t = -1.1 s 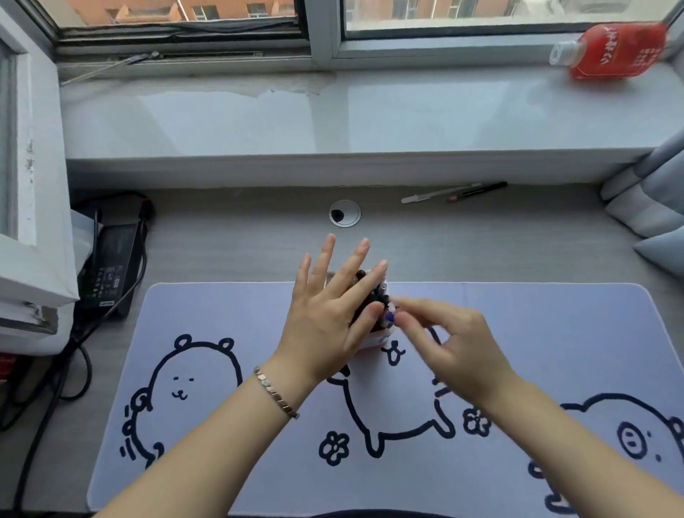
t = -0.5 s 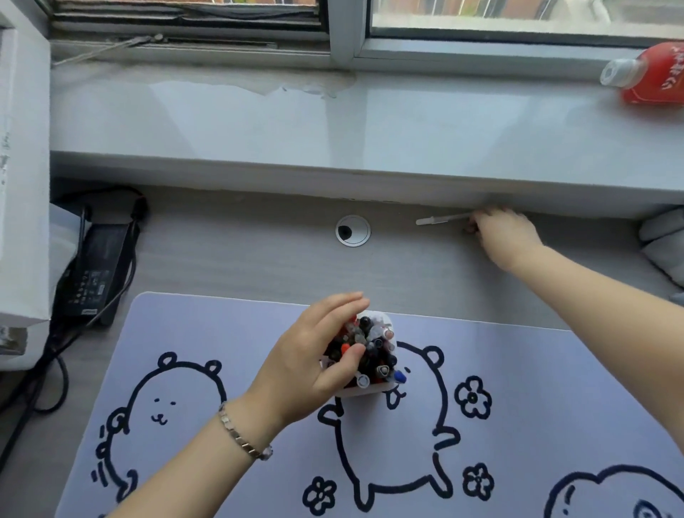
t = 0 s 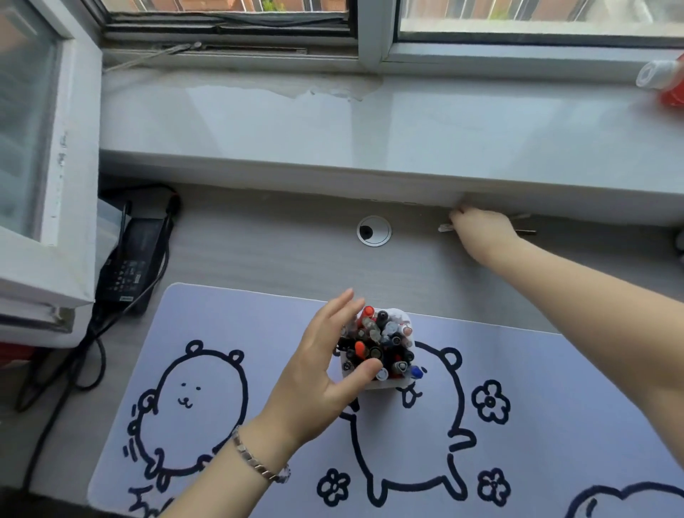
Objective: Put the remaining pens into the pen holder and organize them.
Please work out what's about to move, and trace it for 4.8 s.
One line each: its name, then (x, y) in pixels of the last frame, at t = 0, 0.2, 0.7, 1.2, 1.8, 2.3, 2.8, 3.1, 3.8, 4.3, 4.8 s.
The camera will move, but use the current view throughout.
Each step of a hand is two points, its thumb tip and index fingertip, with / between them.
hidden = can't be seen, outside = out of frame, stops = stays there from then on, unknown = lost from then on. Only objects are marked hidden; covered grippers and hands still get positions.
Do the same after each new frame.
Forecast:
white translucent pen: (481, 222) (462, 231) (471, 348) (401, 341) (422, 346) (395, 341) hidden hidden hidden hidden hidden
black pen with clear end: (502, 231) (506, 241) (528, 377) (494, 374) (468, 371) (502, 396) (550, 432) (468, 414) hidden hidden hidden
white pen holder full of pens: (377, 352) (377, 352) (377, 352) (377, 352) (377, 352) (377, 352) (377, 352) (377, 352) (394, 352) (391, 344) (361, 298)
left hand: (382, 362)/(375, 298) (389, 376)/(386, 328) (374, 371)/(382, 347) (370, 349)/(372, 318) (398, 327)/(403, 328) (384, 340)/(391, 326) (398, 363)/(394, 310) (398, 363)/(396, 317) (410, 391)/(395, 302) (410, 399)/(376, 292) (380, 341)/(347, 250)
right hand: (469, 222)/(461, 214) (462, 233)/(460, 219) (472, 316)/(489, 271) (397, 327)/(383, 287) (418, 336)/(419, 312) (407, 336)/(398, 329) (539, 367)/(536, 338) (452, 367)/(461, 363) (412, 381)/(410, 365) (424, 370)/(424, 360) (452, 330)/(441, 329)

